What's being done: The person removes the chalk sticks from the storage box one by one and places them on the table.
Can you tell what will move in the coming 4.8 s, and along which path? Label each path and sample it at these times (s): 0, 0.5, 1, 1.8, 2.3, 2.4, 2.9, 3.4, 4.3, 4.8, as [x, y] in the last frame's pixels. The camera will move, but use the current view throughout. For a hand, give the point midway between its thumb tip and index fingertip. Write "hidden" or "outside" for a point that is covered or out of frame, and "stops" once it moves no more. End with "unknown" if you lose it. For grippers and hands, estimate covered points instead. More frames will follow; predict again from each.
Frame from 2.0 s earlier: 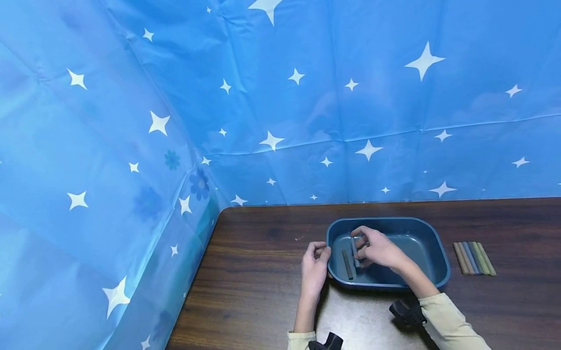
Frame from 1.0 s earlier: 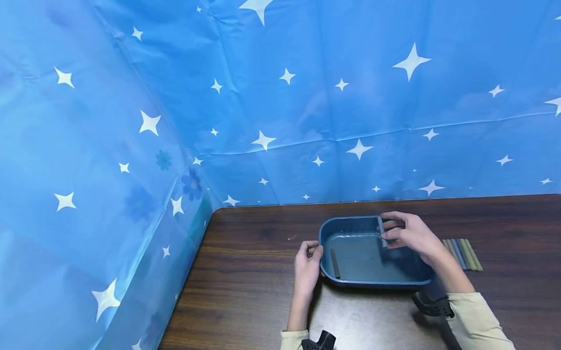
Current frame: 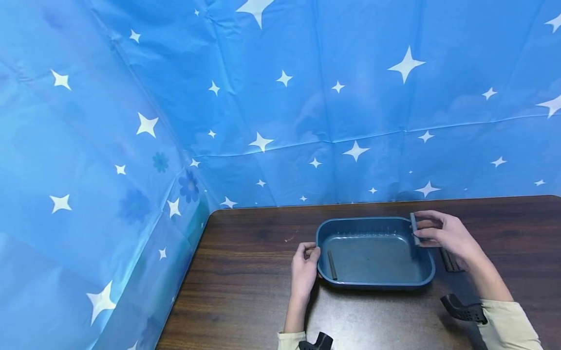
light blue chalk stick: [415, 228] [440, 231] [461, 236] [470, 248] [475, 255] stops
right hand: [398, 218] [422, 220] [444, 229] unknown

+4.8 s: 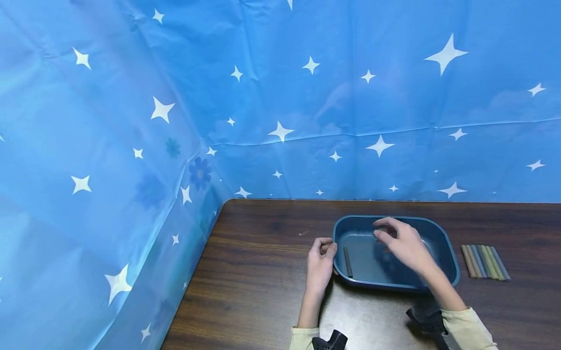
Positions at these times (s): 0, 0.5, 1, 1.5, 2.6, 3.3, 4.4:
dark gray chalk stick: [348, 262] [348, 262] [348, 262] [347, 260] [347, 257] [376, 242] [449, 223]
right hand: [361, 225] [342, 236] [333, 243] [330, 247] [332, 242] [359, 228] [431, 210]

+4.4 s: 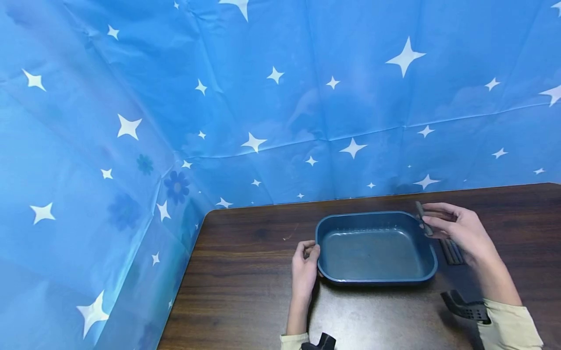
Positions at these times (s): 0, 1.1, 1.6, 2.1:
dark gray chalk stick: [423, 219] [476, 245] [482, 251] hidden
right hand: [407, 207] [460, 232] [464, 236] unknown

